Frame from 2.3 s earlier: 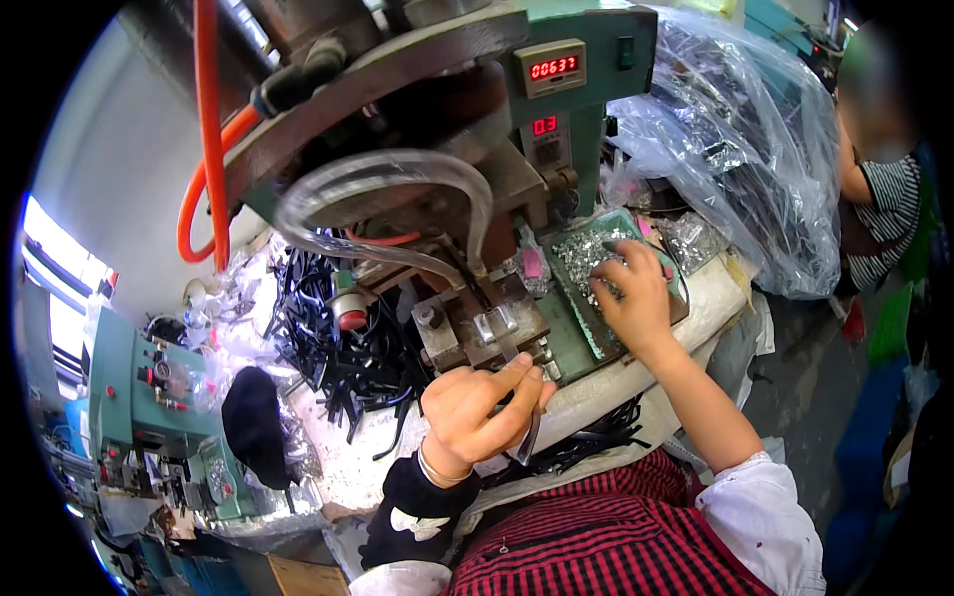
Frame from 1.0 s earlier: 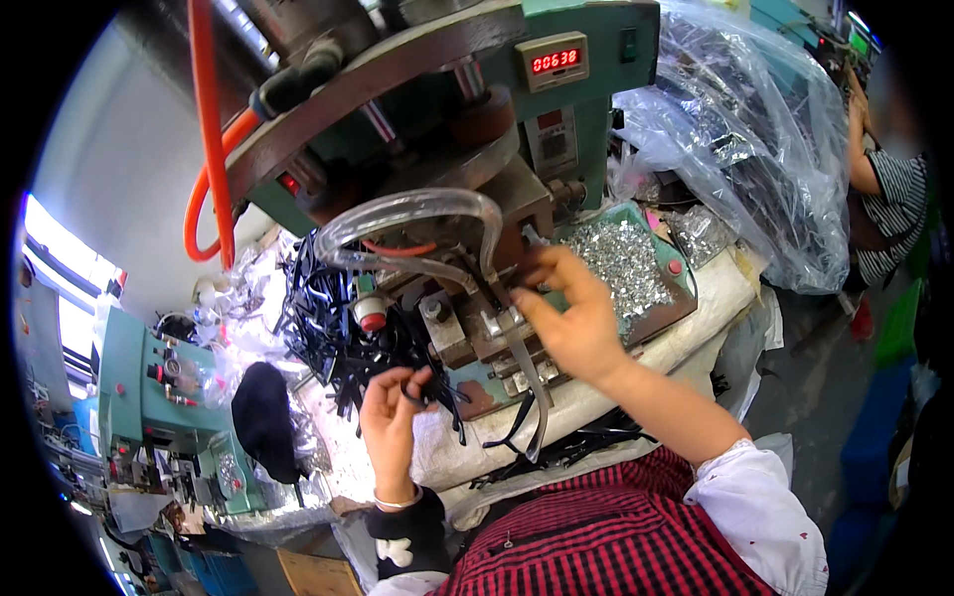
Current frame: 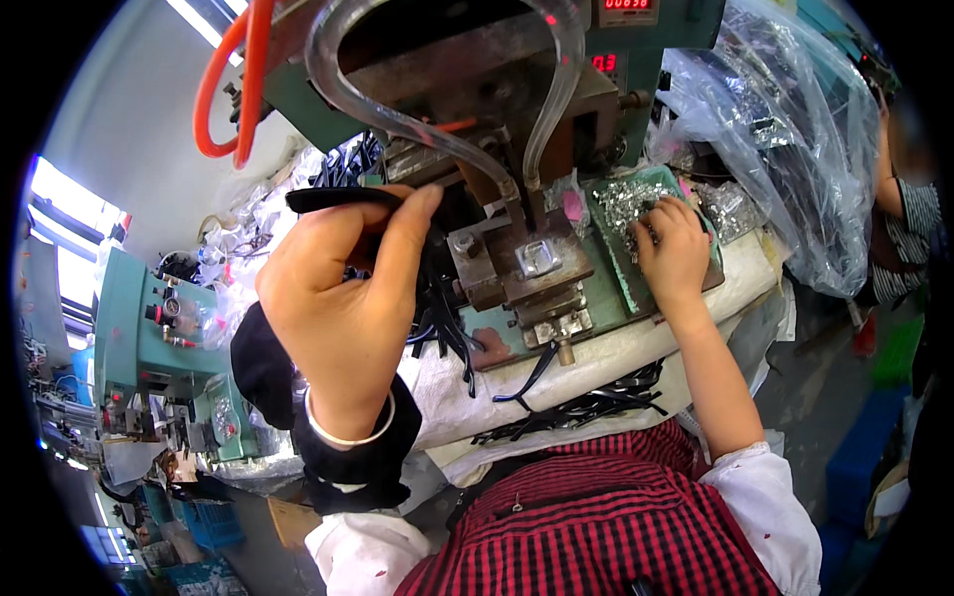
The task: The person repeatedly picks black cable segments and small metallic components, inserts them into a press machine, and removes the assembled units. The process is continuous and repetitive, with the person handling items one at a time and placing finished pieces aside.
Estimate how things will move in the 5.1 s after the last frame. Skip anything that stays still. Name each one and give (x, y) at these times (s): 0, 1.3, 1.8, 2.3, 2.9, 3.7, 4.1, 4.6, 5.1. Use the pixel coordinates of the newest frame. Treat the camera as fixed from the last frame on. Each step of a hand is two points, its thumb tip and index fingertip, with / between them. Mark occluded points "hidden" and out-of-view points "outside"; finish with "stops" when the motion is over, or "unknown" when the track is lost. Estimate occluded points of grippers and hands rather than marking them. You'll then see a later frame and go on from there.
black strap segment: (365, 195) (342, 292) (353, 271) (574, 325) (573, 326) (573, 326) (576, 321) hidden hidden
black strap segment: hidden hidden hidden hidden hidden (348, 297) (372, 266) (573, 343) (565, 320)
left hand: (416, 212)/(389, 232) (396, 261)/(388, 258) (402, 248)/(401, 246) (574, 323)/(577, 320) (404, 340)/(396, 334) (360, 298)/(357, 294) (420, 252)/(405, 243) (581, 322)/(581, 319) (553, 350)/(559, 336)
right hand: (640, 225)/(650, 225) (565, 237)/(565, 218) (554, 271)/(573, 195) (657, 234)/(665, 231) (664, 230)/(668, 221) (582, 242)/(587, 216) (541, 245)/(551, 203) (650, 234)/(659, 225) (661, 218)/(658, 205)

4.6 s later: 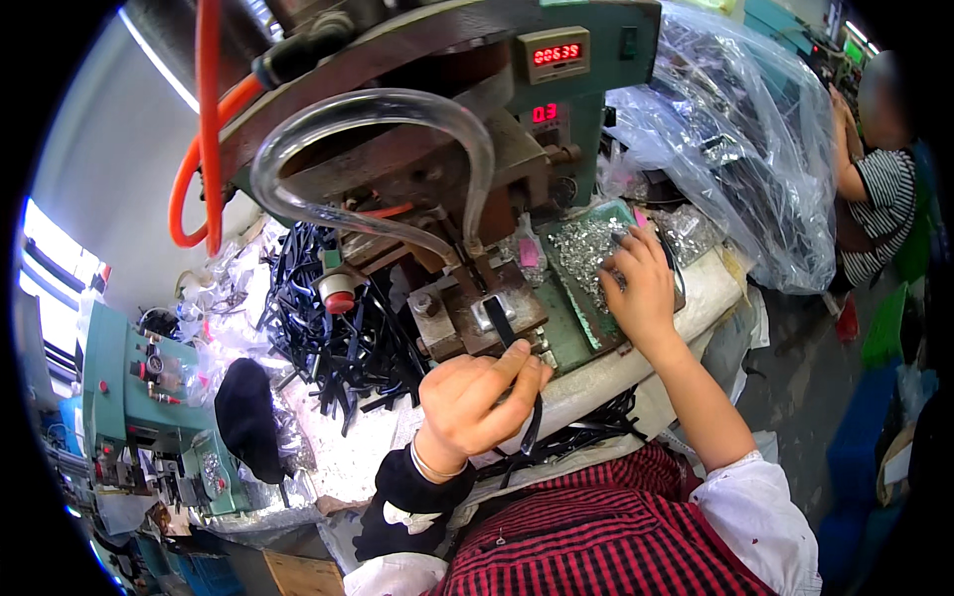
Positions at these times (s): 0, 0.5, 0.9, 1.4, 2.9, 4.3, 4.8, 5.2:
black strap segment: (531, 387) (522, 367) (528, 371) (528, 371) hidden hidden hidden hidden
black strap segment: hidden hidden hidden (328, 361) (527, 374) hidden hidden hidden
black strap segment: hidden hidden hidden hidden hidden (319, 330) (525, 375) (533, 361)
left hand: (540, 365)/(537, 364) (516, 394)/(518, 381) (357, 334)/(346, 335) (339, 356)/(334, 358) (486, 422)/(483, 416) (327, 316)/(340, 303) (537, 381)/(541, 375) (533, 394)/(536, 384)
right hand: (606, 269)/(613, 258) (615, 252)/(611, 239) (589, 254)/(586, 243) (581, 291)/(577, 280) (600, 271)/(606, 263) (497, 310)/(504, 260) (613, 262)/(621, 254) (625, 249)/(625, 240)

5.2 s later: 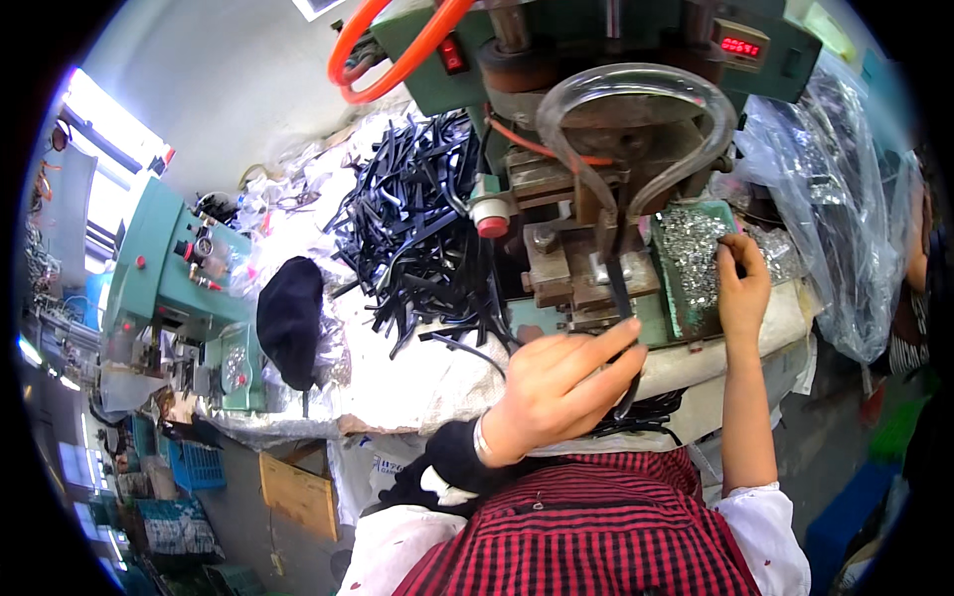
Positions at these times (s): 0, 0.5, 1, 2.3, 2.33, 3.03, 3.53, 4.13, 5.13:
black strap segment: hidden hidden (437, 291) (632, 337) (632, 337) (632, 337) (643, 335) hidden hidden
black strap segment: hidden hidden hidden hidden hidden (383, 247) (395, 288) (610, 345) (611, 348)
left hand: (621, 363)/(631, 353) (456, 359)/(458, 345) (449, 289)/(455, 288) (493, 380)/(498, 375) (445, 374)/(448, 365) (397, 237)/(387, 222) (413, 276)/(426, 274) (633, 335)/(634, 332) (398, 283)/(393, 283)
right hand: (722, 251)/(723, 242) (696, 253)/(699, 242) (636, 247)/(641, 228) (736, 272)/(729, 263) (739, 270)/(732, 259) (732, 290)/(733, 277) (611, 254)/(636, 208) (695, 279)/(702, 263) (728, 299)/(729, 287)

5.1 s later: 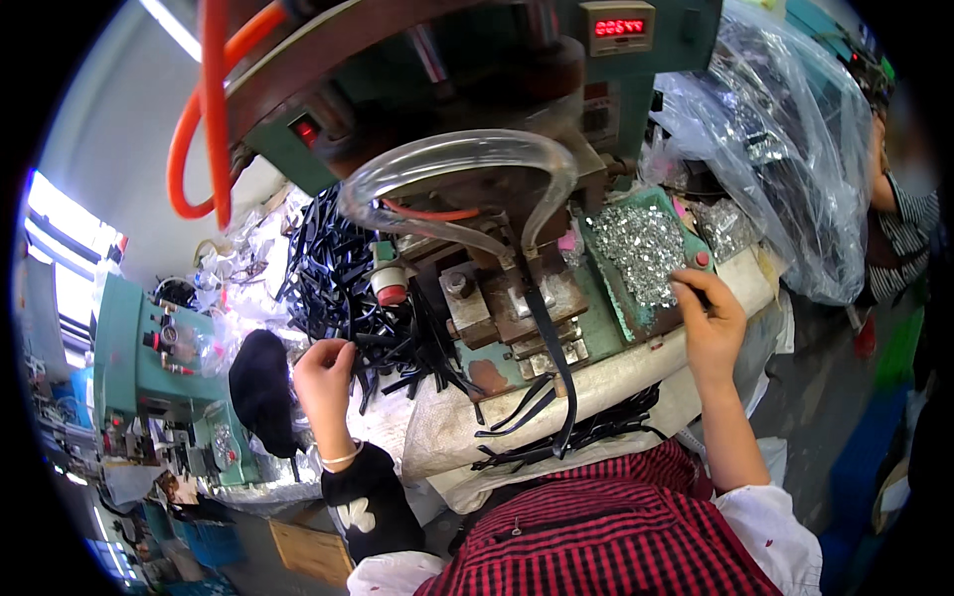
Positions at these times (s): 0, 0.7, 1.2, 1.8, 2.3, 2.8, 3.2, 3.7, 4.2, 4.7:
black strap segment: (355, 355) (451, 439) (566, 360) (556, 362) (556, 362) hidden hidden hidden hidden hidden
black strap segment: hidden hidden hidden hidden (338, 311) (340, 367) (501, 378) (555, 368) stops
left hand: (348, 342)/(344, 343) (480, 392)/(474, 387) (567, 360)/(569, 356) (411, 330)/(399, 332) (348, 332)/(337, 310) (378, 338)/(375, 310) (519, 380)/(518, 366) (566, 371)/(572, 361) (387, 370)/(377, 362) (343, 319)/(331, 302)
right hand: (675, 290)/(674, 278) (541, 295)/(547, 245) (645, 265)/(649, 257) (625, 257)/(633, 241) (638, 243)/(638, 234) (530, 284)/(539, 226) (627, 285)/(630, 251) (618, 264)/(625, 248) (645, 242)/(650, 232) (623, 274)/(618, 258)

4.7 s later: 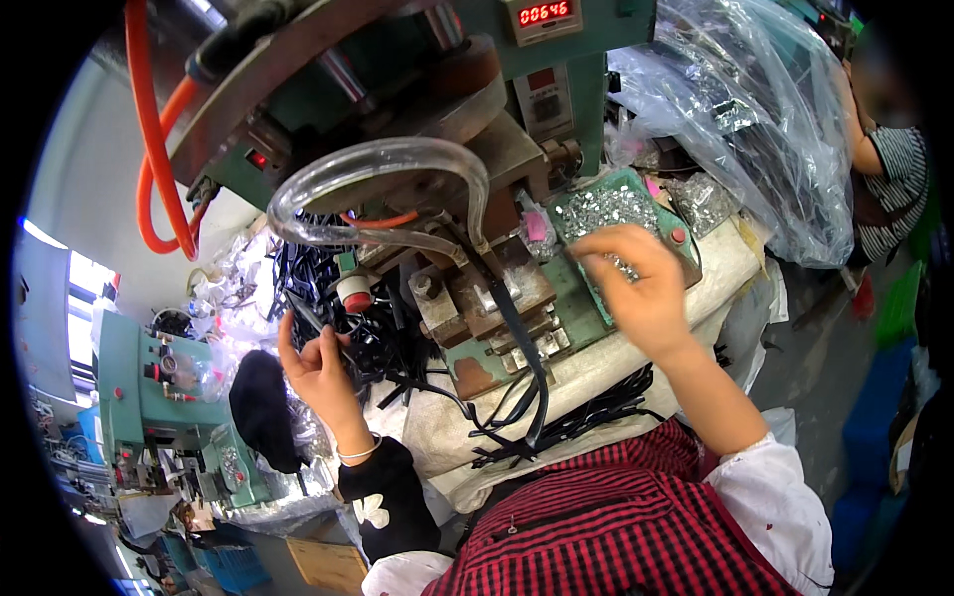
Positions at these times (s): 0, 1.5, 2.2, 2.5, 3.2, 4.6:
black strap segment: (313, 322) (526, 356) (526, 356) (526, 356) hidden hidden
black strap segment: hidden hidden hidden (364, 361) (466, 410) (550, 355)
left hand: (329, 332)/(316, 317) (558, 509)/(587, 470) (427, 399)/(429, 383) (381, 368)/(381, 369) (487, 364)/(479, 360) (370, 335)/(360, 341)
right hand: (593, 259)/(585, 243) (628, 227)/(630, 218) (628, 227)/(626, 216) (525, 265)/(524, 233) (602, 272)/(596, 244) (657, 259)/(658, 246)

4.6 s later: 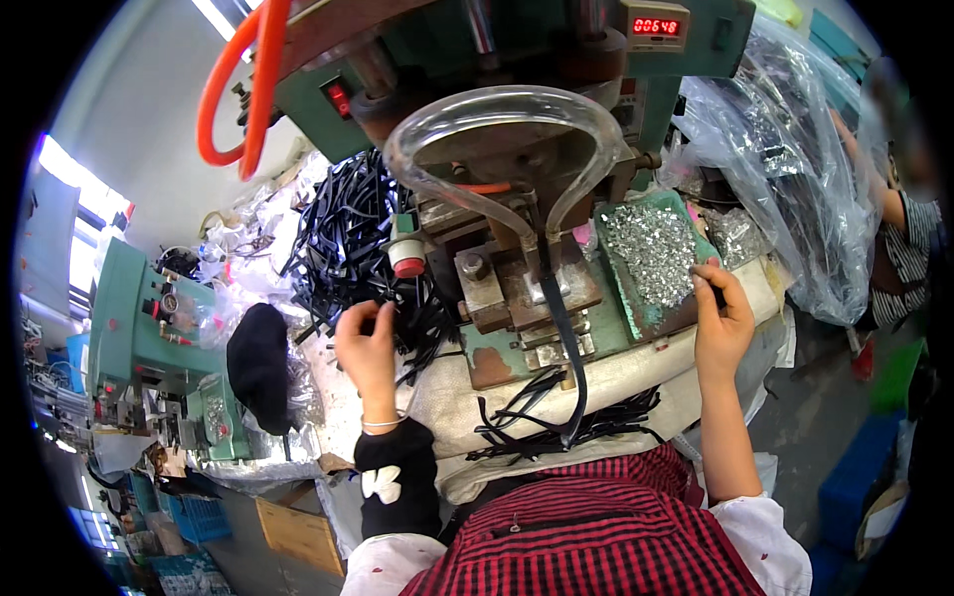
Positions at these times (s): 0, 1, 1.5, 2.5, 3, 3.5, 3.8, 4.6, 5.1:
black strap segment: (373, 313) (560, 355) (553, 351) (578, 355) hidden hidden hidden hidden hidden
black strap segment: hidden hidden hidden (356, 331) (358, 321) (336, 337) (333, 301) (563, 358) (571, 355)
left hand: (390, 307)/(379, 311) (588, 367)/(584, 355) (579, 361)/(584, 354) (376, 334)/(377, 326) (373, 302)/(386, 294) (369, 301)/(373, 283) (375, 286)/(368, 273) (565, 345)/(578, 340) (477, 569)/(510, 563)
right hand: (693, 282)/(696, 269) (654, 273)/(663, 250) (623, 237)/(628, 232) (649, 288)/(647, 269) (550, 270)/(571, 206) (539, 276)/(559, 223) (542, 285)/(562, 224) (633, 257)/(640, 247) (663, 242)/(663, 238)

